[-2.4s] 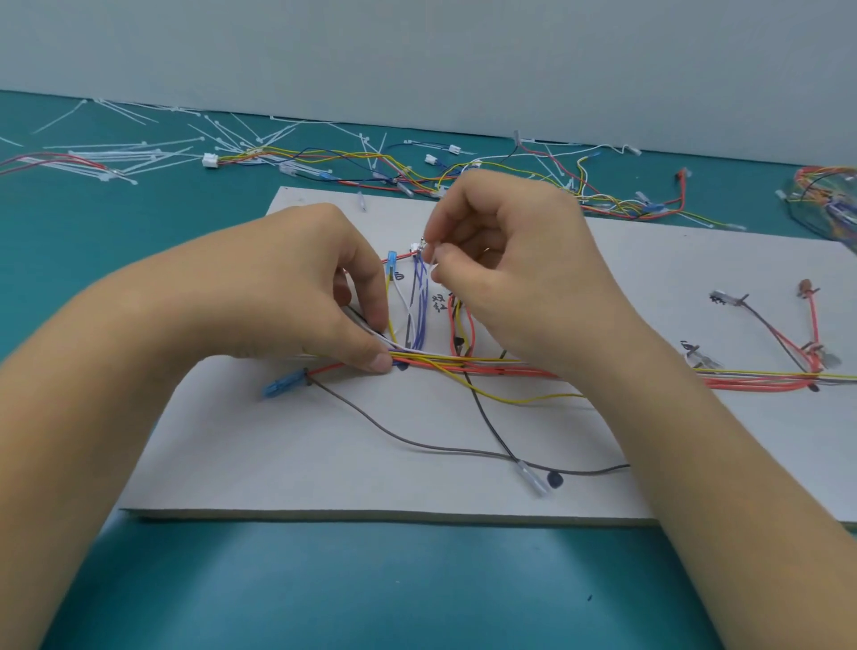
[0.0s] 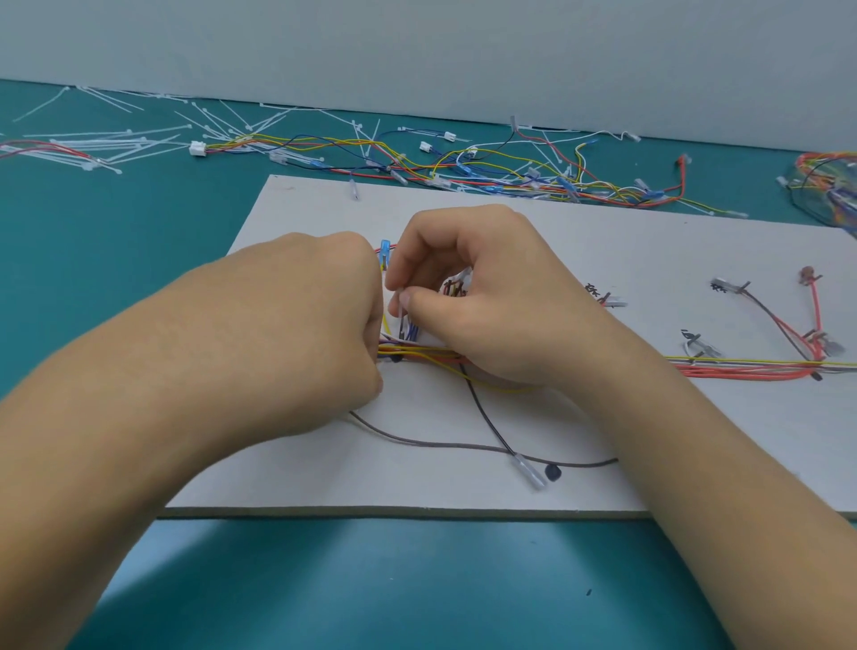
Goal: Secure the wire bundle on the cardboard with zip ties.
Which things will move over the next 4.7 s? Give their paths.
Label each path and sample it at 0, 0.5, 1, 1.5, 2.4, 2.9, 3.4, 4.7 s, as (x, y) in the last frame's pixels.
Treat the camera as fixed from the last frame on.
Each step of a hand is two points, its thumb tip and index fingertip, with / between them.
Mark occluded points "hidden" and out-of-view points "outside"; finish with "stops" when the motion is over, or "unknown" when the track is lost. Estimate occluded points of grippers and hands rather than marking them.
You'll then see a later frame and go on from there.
white zip tie: (403, 319) (403, 319) (403, 319) (403, 320) (410, 324) (404, 328) (413, 331) (398, 342)
right hand: (417, 294)/(397, 291) (420, 292)/(398, 289) (423, 293)/(400, 290) (422, 295)/(400, 289) (432, 295)/(402, 292) (424, 297)/(399, 292) (440, 302)/(407, 300) (427, 307)/(420, 303)

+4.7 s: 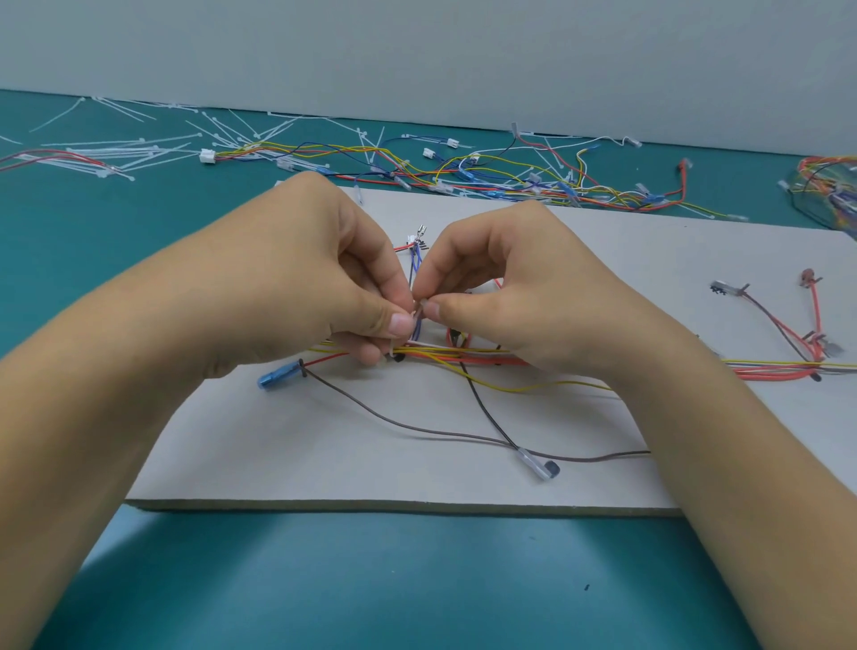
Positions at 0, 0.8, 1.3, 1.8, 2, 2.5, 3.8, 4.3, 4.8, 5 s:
left hand: (404, 333)/(408, 320) (403, 325)/(413, 320) (403, 323)/(402, 312) (403, 308)/(397, 273) (400, 306)/(396, 273) (393, 303)/(399, 265) (399, 308)/(398, 264) (396, 310)/(400, 264) (399, 306)/(393, 266) (397, 309)/(392, 273)

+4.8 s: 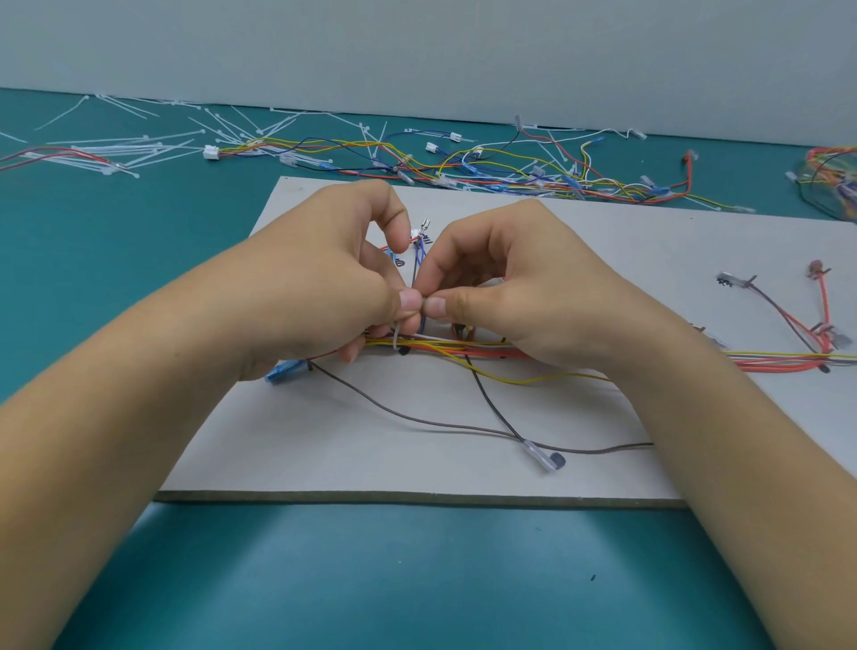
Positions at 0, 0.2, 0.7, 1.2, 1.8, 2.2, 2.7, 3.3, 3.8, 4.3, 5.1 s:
left hand: (404, 299)/(397, 258) (402, 302)/(396, 266) (403, 303)/(395, 274) (390, 308)/(395, 275) (400, 314)/(395, 284) (396, 309)/(394, 269) (395, 307)/(393, 268) (394, 312)/(396, 282) (412, 317)/(409, 308) (414, 311)/(405, 321) (430, 303)/(425, 319)
right hand: (432, 309)/(425, 305) (432, 310)/(424, 310) (427, 312)/(420, 316) (431, 317)/(419, 316) (425, 311)/(422, 310) (421, 311)/(423, 308) (424, 302)/(425, 309) (418, 305)/(420, 307) (417, 302)/(431, 310) (433, 303)/(433, 313) (440, 291)/(442, 305)

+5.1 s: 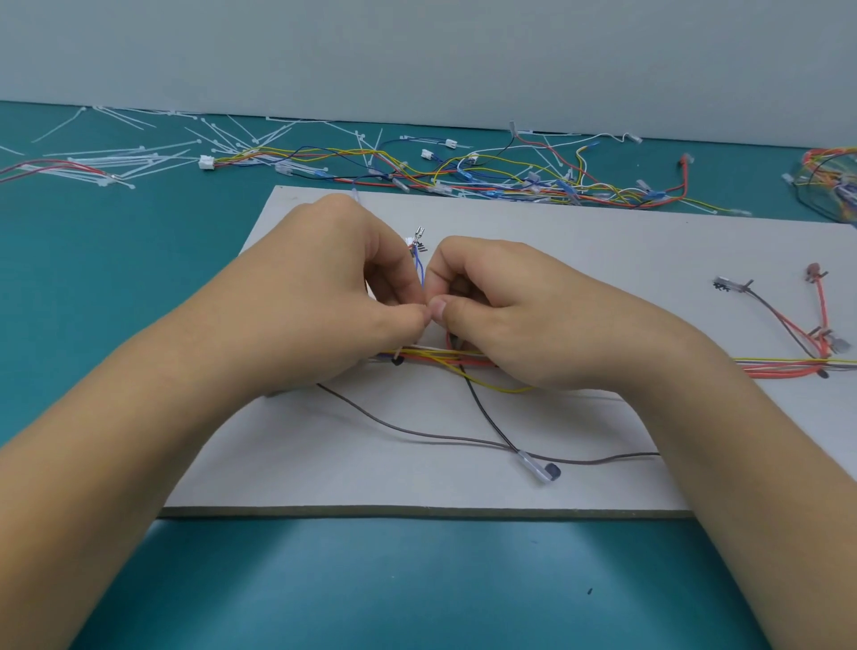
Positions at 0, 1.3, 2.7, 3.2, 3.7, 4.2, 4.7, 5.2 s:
white zip tie: (399, 350) (400, 352) (434, 287) (431, 298) (429, 266) (421, 267) (412, 277) (436, 256)
left hand: (423, 312)/(417, 329) (417, 314)/(404, 339) (421, 312)/(425, 320) (441, 296)/(434, 328) (418, 276)/(423, 278) (418, 271)/(417, 281) (419, 280)/(417, 291) (390, 305)/(378, 304)
right hand: (434, 300)/(435, 315) (435, 300)/(435, 315) (438, 267)/(451, 266) (446, 244)/(450, 241) (445, 232)/(439, 228) (433, 242)/(426, 231) (431, 232)/(423, 209) (454, 218)/(443, 195)

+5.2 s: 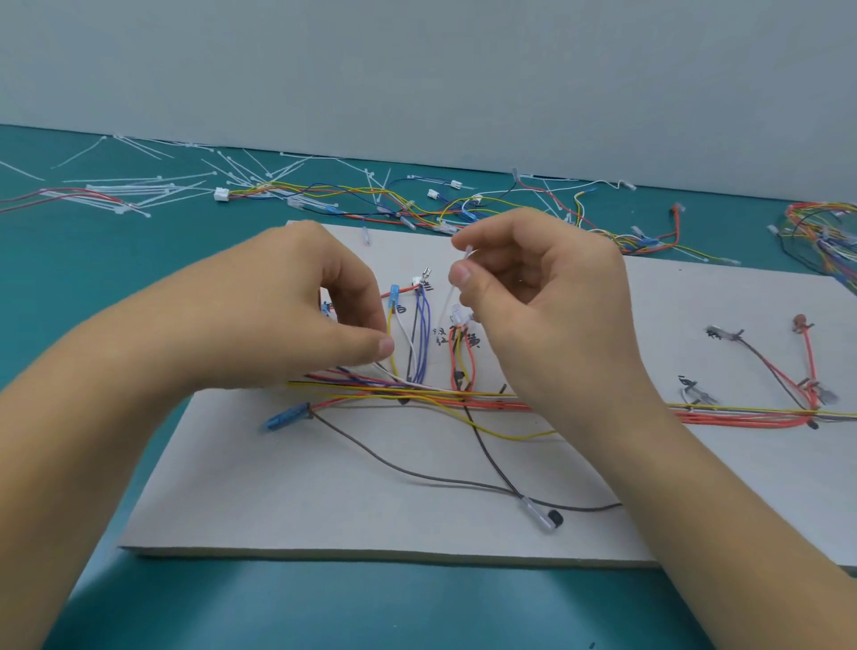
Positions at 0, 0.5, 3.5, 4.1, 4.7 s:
white zip tie: (446, 302) (432, 324) (411, 364) (416, 370) (400, 386)
left hand: (401, 347)/(389, 347) (397, 401)/(392, 370) (382, 397)/(363, 381) (402, 387)/(420, 398) (403, 357)/(424, 367)
right hand: (465, 266)/(456, 246) (456, 279)/(449, 262) (424, 348)/(402, 335) (421, 358)/(396, 346) (422, 362)/(402, 348)

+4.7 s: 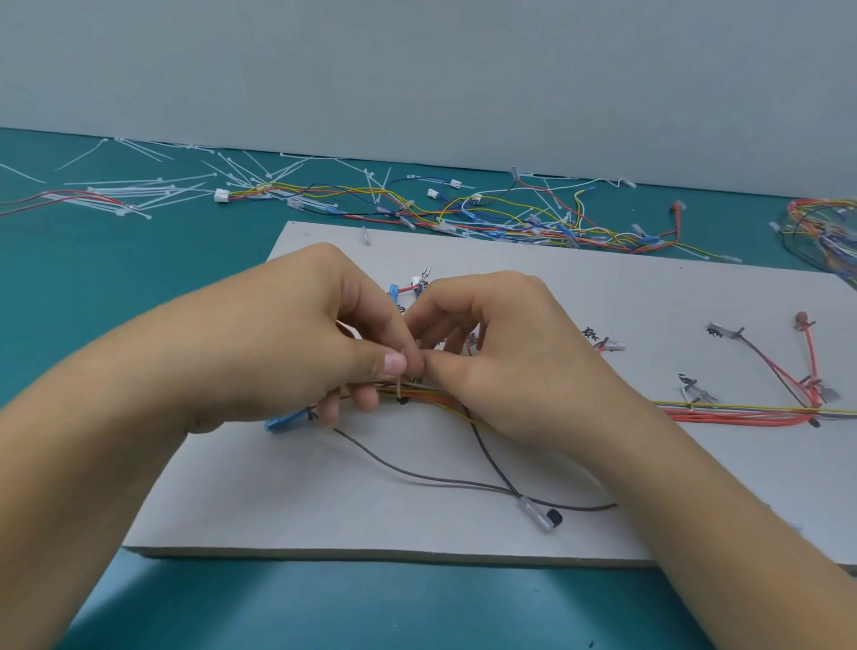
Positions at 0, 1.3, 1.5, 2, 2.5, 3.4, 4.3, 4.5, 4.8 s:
left hand: (401, 356)/(422, 366) (401, 360)/(406, 366) (404, 359)/(410, 362) (416, 362)/(403, 334) (404, 354)/(411, 325) (423, 371)/(414, 320) (421, 363)/(410, 321) stops
right hand: (421, 361)/(401, 347) (425, 356)/(423, 349) (423, 357)/(426, 352) stops

